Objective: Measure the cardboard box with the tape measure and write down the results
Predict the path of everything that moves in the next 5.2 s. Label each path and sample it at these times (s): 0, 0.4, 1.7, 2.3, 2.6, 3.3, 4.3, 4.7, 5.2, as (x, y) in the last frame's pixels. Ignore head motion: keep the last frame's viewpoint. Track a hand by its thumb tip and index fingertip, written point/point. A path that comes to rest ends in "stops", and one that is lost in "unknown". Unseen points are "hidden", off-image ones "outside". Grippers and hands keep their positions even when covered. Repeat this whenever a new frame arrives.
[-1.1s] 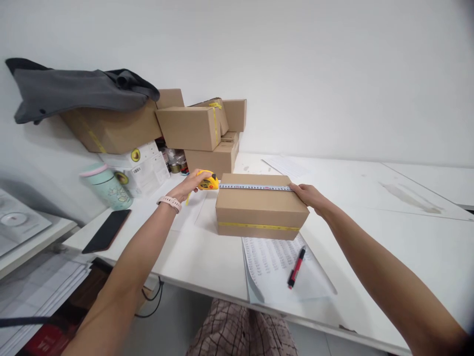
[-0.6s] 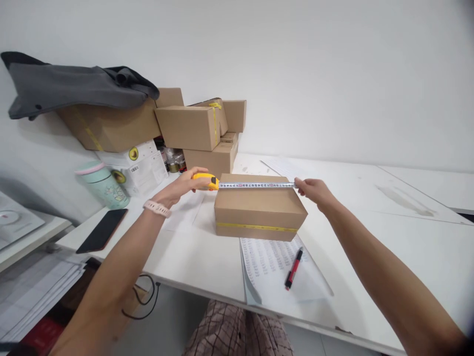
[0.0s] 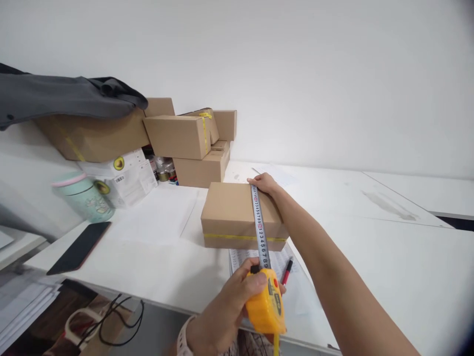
yellow tape measure: (266, 302) (270, 306) (250, 283) (260, 299) (259, 297) (248, 306) (256, 286) (248, 261) (235, 263)
cardboard box with yellow tape stripe: (242, 215) (242, 215) (247, 192) (246, 191) (246, 191) (250, 216) (246, 207) stops
red and black pen: (287, 272) (287, 272) (287, 272) (287, 272) (287, 272) (287, 272) (286, 282) (294, 283) (326, 287)
left hand: (265, 272)/(269, 267) (265, 272)/(271, 273) (262, 276)/(254, 264) (269, 292)/(261, 275) (269, 292)/(261, 274) (257, 312)/(254, 281) (264, 304)/(252, 258) (254, 279)/(258, 258) (286, 352)/(291, 307)
right hand: (248, 178)/(256, 184) (249, 179)/(254, 186) (265, 155)/(263, 172) (253, 165)/(265, 176) (253, 163)/(264, 177) (273, 217)/(276, 213) (284, 267)/(287, 281) (291, 275)/(285, 271) (307, 273)/(310, 282)

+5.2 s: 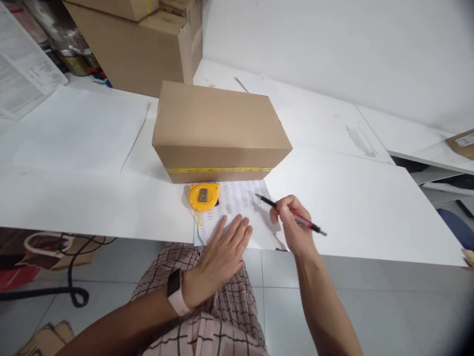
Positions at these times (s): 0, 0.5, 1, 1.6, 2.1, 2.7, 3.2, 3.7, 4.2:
red and black pen: (292, 215) (273, 212) (275, 208) (272, 209) (271, 209) (272, 209) (274, 208) stops
left hand: (243, 255)/(253, 228) (241, 243)/(247, 228) stops
right hand: (279, 205)/(278, 211) (247, 200)/(248, 203) (245, 201)/(252, 209) (245, 203)/(253, 213) (244, 203)/(253, 214) (246, 202)/(253, 212) (247, 203)/(255, 213) stops

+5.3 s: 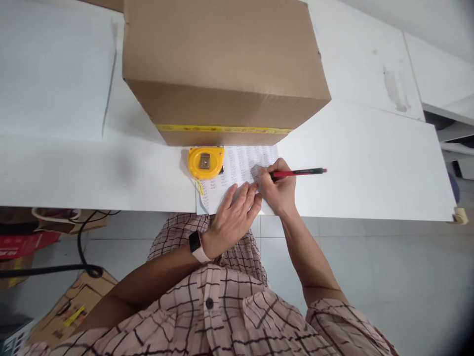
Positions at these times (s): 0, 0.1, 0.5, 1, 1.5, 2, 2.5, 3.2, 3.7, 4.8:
yellow tape measure: (206, 162) (206, 162) (208, 159) (220, 173) (200, 101) outside outside outside (201, 207) (245, 181)
red and black pen: (294, 173) (304, 175) (270, 177) (264, 176) stops
left hand: (252, 210)/(258, 195) (251, 211)/(260, 195) (227, 190)/(225, 172) (233, 195)/(221, 155) (226, 101)/(198, 29) outside outside outside (206, 226)/(219, 177) (296, 169)/(275, 170)
right hand: (262, 169)/(270, 178) (269, 165)/(276, 176) (282, 174)/(274, 159) (288, 167)/(272, 162) unknown

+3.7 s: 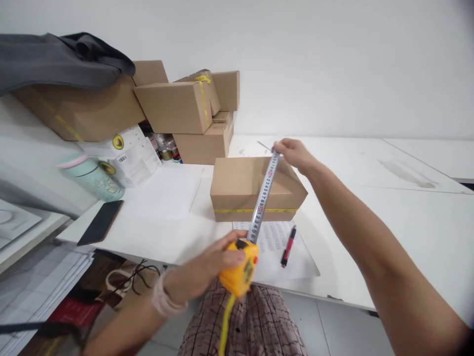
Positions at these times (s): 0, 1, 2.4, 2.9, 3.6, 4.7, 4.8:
yellow tape measure: (240, 267) (272, 246) (259, 241) (264, 253) (262, 249) (261, 254) (261, 254)
cardboard box with yellow tape stripe: (256, 189) (256, 189) (254, 166) (254, 165) (252, 167) (250, 186) (251, 184)
left hand: (247, 245)/(252, 234) (273, 223)/(278, 230) (266, 231)/(262, 226) (272, 244)/(268, 236) (271, 246)/(264, 234) (269, 260)/(264, 239) (270, 261)/(265, 239)
right hand: (275, 143)/(277, 151) (263, 138)/(264, 148) (271, 130)/(271, 148) (260, 132)/(270, 151) (258, 134)/(269, 148) (273, 179)/(272, 176) (295, 170)/(280, 171)

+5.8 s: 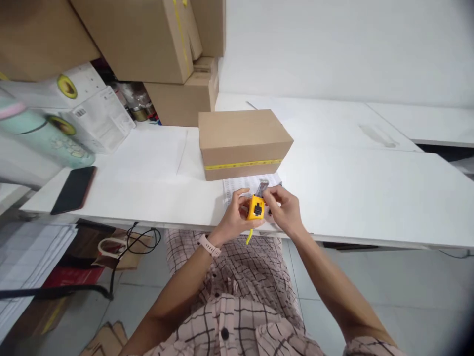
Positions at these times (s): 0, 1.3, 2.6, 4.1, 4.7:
yellow tape measure: (256, 208) (228, 188) stops
red and black pen: hidden (294, 197) (301, 192) (303, 188) (301, 188)
left hand: (264, 222)/(250, 192) (282, 233)/(287, 212) (281, 222)/(285, 211) stops
right hand: (269, 189)/(268, 197) (282, 184)/(277, 189) (276, 190)/(285, 198) stops

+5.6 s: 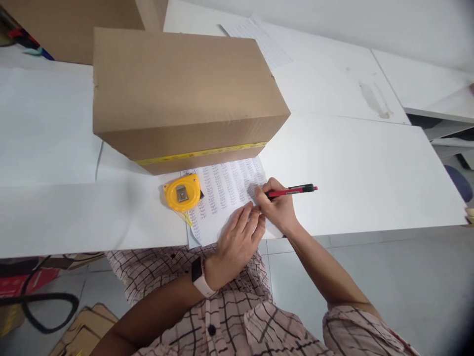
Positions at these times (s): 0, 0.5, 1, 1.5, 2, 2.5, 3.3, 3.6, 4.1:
yellow tape measure: (183, 193) (183, 193) (183, 193) (188, 194) (200, 219) outside (14, 75) (19, 75) (16, 72)
red and black pen: (287, 191) (288, 191) (288, 196) (251, 193) stops
left hand: (257, 229)/(262, 216) (257, 229)/(262, 216) (260, 236)/(264, 221) (195, 204)/(186, 181) (208, 232)/(196, 175) unknown
right hand: (256, 187)/(268, 199) (257, 188)/(268, 199) (272, 179)/(272, 178) (276, 184)/(265, 171) (242, 182)/(228, 198) (303, 1)/(308, 46) (253, 66)/(245, 85) stops

